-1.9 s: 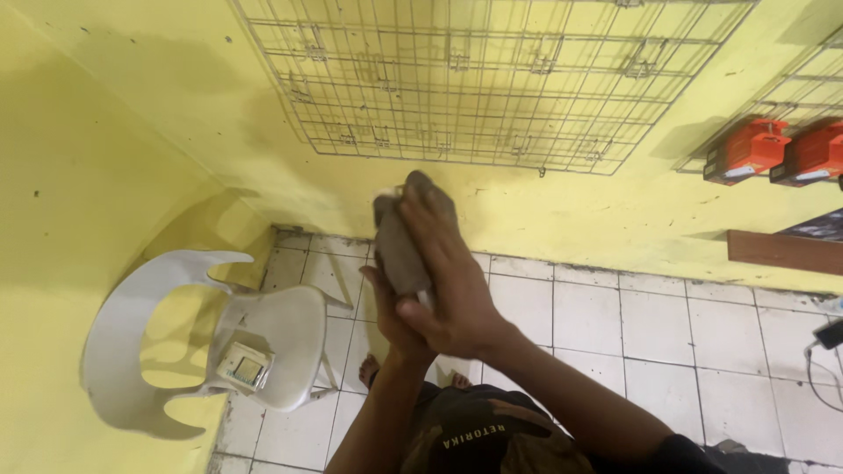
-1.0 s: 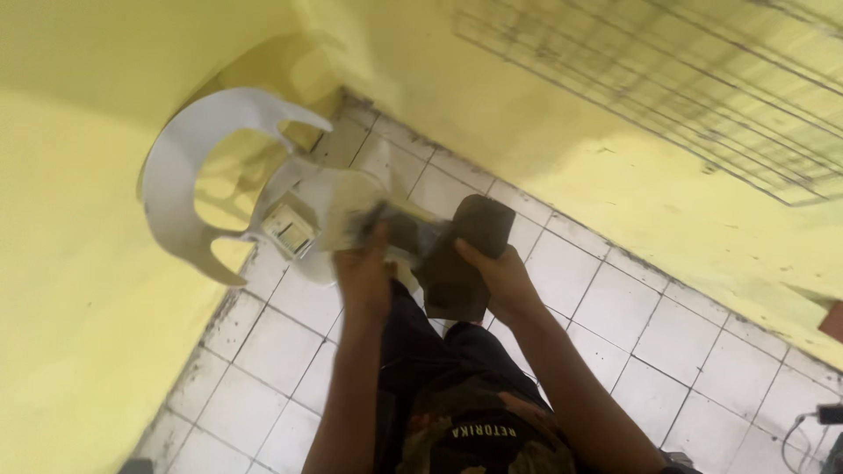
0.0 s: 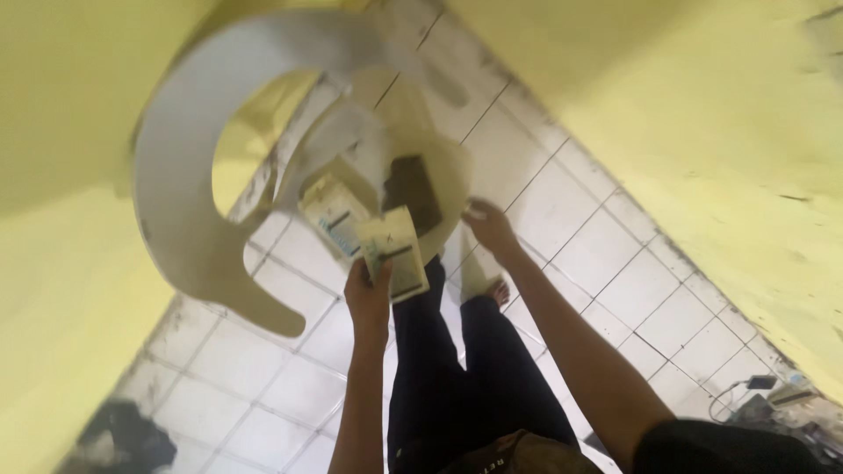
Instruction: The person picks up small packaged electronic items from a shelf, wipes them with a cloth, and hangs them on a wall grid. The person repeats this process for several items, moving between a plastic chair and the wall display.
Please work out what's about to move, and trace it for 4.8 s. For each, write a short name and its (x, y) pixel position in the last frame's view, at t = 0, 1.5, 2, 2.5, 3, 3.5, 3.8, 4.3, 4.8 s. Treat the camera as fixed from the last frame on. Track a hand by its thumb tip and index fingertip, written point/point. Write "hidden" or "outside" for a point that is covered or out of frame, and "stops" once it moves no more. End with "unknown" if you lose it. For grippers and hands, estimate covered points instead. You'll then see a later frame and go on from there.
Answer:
dark gray cloth: (411, 194) (411, 194) (411, 194) (411, 194) (411, 194) (411, 194) (411, 194) (411, 194) (404, 215)
battery packet marked X: (335, 219) (335, 219) (335, 219) (335, 219) (335, 219) (335, 219) (335, 219) (335, 219) (328, 253)

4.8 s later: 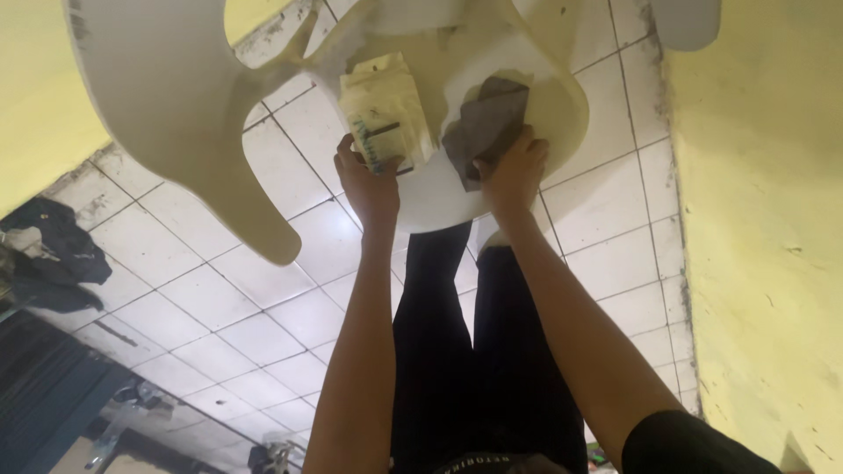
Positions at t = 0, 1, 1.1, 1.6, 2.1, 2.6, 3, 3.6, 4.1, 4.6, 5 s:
dark gray cloth: (485, 128) outside outside outside outside hidden outside outside outside (543, 195) (476, 139)
battery packet marked X: (385, 121) outside outside outside outside outside outside outside outside (430, 224) (472, 232)
left hand: (398, 162)/(353, 138) outside outside outside outside outside outside outside outside (420, 219)/(418, 203) (470, 232)/(464, 215)
right hand: (478, 164)/(528, 129) outside outside outside outside outside unknown

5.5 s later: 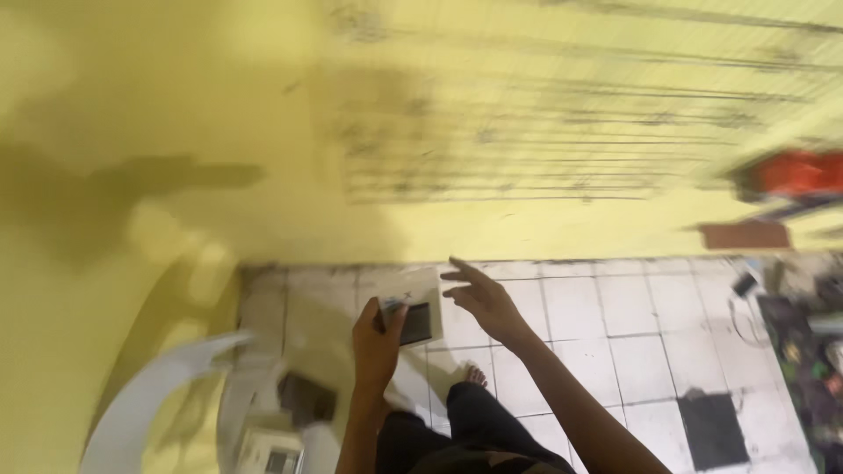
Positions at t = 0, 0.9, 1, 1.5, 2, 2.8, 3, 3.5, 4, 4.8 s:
dark gray cloth: (307, 398) (307, 398) (307, 398) (307, 398) (307, 398) (307, 398) (307, 398) (292, 379) (362, 357) (470, 305)
battery packet marked X: (408, 308) outside outside outside outside hidden hidden hidden hidden hidden
black battery packet marked I68: (273, 452) (273, 452) (273, 452) (273, 452) (273, 452) (273, 452) (273, 452) (238, 443) (247, 437) (473, 395)
left hand: (402, 305)/(394, 308) outside outside outside (748, 71)/outside (258, 444)/(231, 451) (276, 436)/(236, 470) (272, 432)/(223, 472) (255, 435)/(227, 438) (482, 418)/(486, 381)
right hand: (457, 297)/(452, 259) outside outside outside (815, 87)/outside (335, 364)/(322, 344) (327, 381)/(317, 365) (294, 386)/(294, 357) (359, 352)/(355, 340) (483, 323)/(468, 323)

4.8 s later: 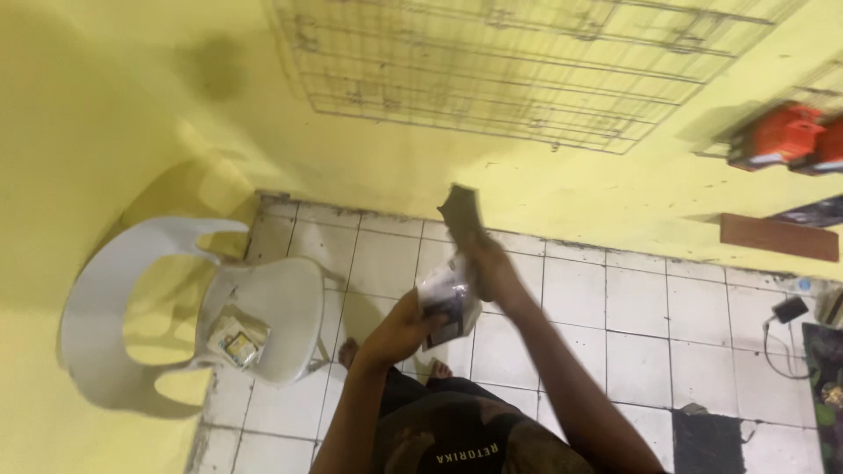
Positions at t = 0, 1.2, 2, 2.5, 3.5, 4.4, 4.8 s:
dark gray cloth: (462, 221) (471, 280) (373, 265) (322, 286) (265, 289) stops
black battery packet marked I68: (448, 303) (463, 215) (327, 270) (255, 300) (250, 311) (452, 254) (564, 169)
left hand: (451, 321)/(462, 291) (474, 262)/(473, 218) (386, 263)/(353, 229) (239, 300)/(204, 293) (248, 320)/(256, 316) (423, 285)/(432, 261) (515, 179)/(508, 186)
right hand: (469, 236)/(459, 241) (440, 349)/(470, 263) (368, 311)/(365, 245) (301, 289)/(309, 291) (309, 283)/(312, 291) (467, 267)/(463, 262) (574, 195)/(572, 187)

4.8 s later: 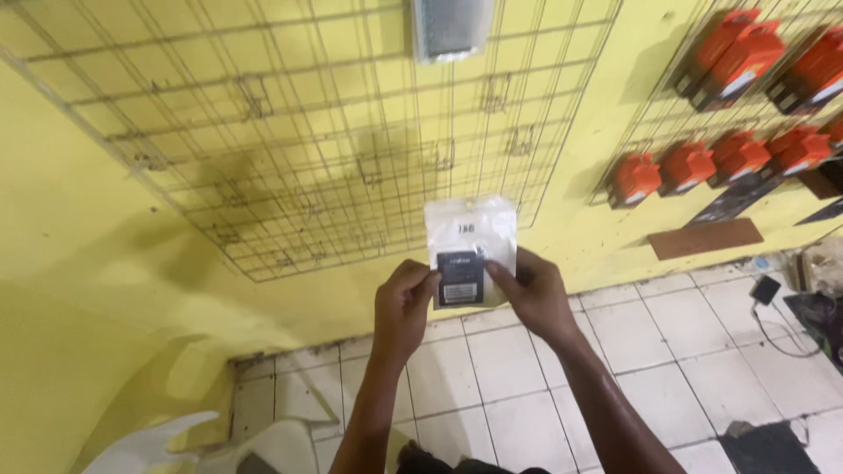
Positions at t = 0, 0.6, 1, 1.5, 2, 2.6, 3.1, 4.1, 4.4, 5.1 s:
dark gray cloth: (256, 465) (256, 465) (256, 465) (256, 465) (256, 465) (256, 465) (256, 465) (250, 438) (273, 414) (312, 358)
black battery packet marked I68: (472, 253) outside outside outside outside outside hidden hidden hidden hidden
yellow battery packet: outside outside outside outside outside outside outside outside outside (336, 416)
left hand: (438, 275)/(435, 283) (453, 13)/outside outside outside outside (427, 71)/(413, 5) (256, 393)/(246, 387) outside outside (335, 438)/(308, 401)
right hand: (491, 267)/(489, 260) (534, 5)/outside outside outside outside (459, 41)/outside (352, 247)/(344, 223) (277, 447)/(267, 412) (285, 422)/(292, 416) (360, 366)/(308, 343)

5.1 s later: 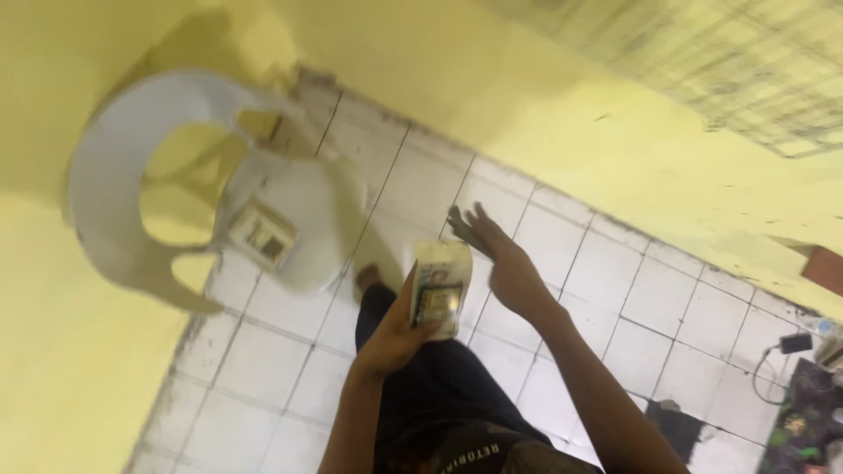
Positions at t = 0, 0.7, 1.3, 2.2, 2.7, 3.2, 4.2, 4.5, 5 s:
dark gray cloth: (468, 233) (637, 362) (607, 375) (657, 301) (596, 277) (381, 295) (337, 239) (337, 239) hidden
yellow battery packet: (440, 290) (569, 373) (581, 302) (611, 397) (502, 329) (330, 296) (382, 217) (543, 184) outside
left hand: (441, 324)/(427, 263) (534, 323)/(513, 255) (475, 316)/(549, 291) (577, 329)/(582, 251) (493, 318)/(472, 278) (329, 303)/(325, 284) (376, 226)/(373, 216) (517, 195)/(516, 184) outside
right hand: (503, 271)/(468, 209) (586, 361)/(611, 302) (541, 391)/(603, 325) (642, 322)/(651, 238) (599, 288)/(581, 277) (405, 314)/(367, 297) (420, 190)/(413, 188) (555, 195)/(580, 153) outside

